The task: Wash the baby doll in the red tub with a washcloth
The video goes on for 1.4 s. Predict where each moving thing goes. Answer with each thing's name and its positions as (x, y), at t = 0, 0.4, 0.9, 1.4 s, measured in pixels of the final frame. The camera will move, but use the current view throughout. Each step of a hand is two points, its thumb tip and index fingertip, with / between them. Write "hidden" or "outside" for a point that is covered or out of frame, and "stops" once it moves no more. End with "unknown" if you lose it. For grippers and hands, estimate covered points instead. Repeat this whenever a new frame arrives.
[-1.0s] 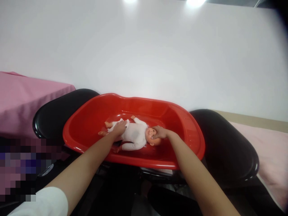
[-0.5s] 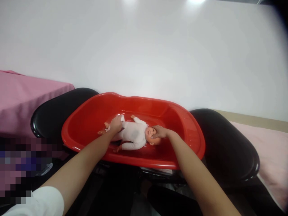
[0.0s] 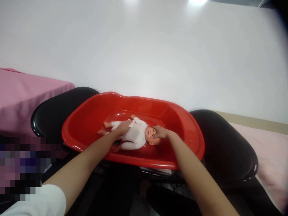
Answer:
small white washcloth: (129, 124) (125, 123) (119, 123) (142, 130)
left hand: (130, 128)/(134, 122) (126, 123)/(127, 119) (120, 122)/(119, 121) (140, 134)/(145, 125)

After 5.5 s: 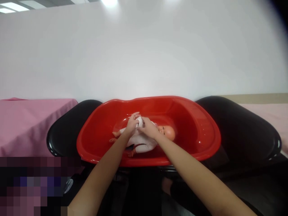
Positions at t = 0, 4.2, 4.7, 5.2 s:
left hand: (139, 122)/(139, 113) (131, 128)/(130, 126) (131, 128)/(126, 126) (132, 120)/(133, 116)
right hand: (138, 127)/(138, 118) (149, 130)/(148, 129) (149, 129)/(147, 130) (147, 132)/(145, 129)

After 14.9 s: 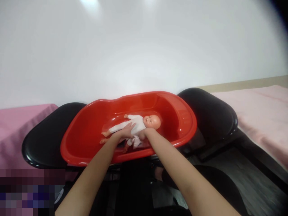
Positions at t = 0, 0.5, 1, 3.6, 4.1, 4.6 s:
baby doll with white body: (134, 127) (132, 123) (129, 120) (125, 120) stops
small white washcloth: hidden (137, 137) (134, 140) (134, 125) (135, 124) (136, 123)
left hand: (134, 137)/(135, 124) (132, 128)/(135, 121) (130, 125)/(132, 116) (123, 117)/(126, 115) stops

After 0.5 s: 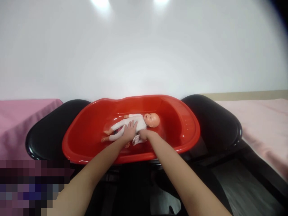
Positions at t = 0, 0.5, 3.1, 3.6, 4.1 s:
baby doll with white body: (133, 125) (131, 122) (127, 121) stops
small white washcloth: (137, 139) (135, 142) (135, 127) (137, 126) (138, 125)
left hand: (133, 130)/(136, 123) (131, 126)/(134, 117) (126, 118)/(129, 116) stops
right hand: (132, 136)/(132, 133) (138, 141)/(138, 142) (137, 135)/(137, 137) unknown

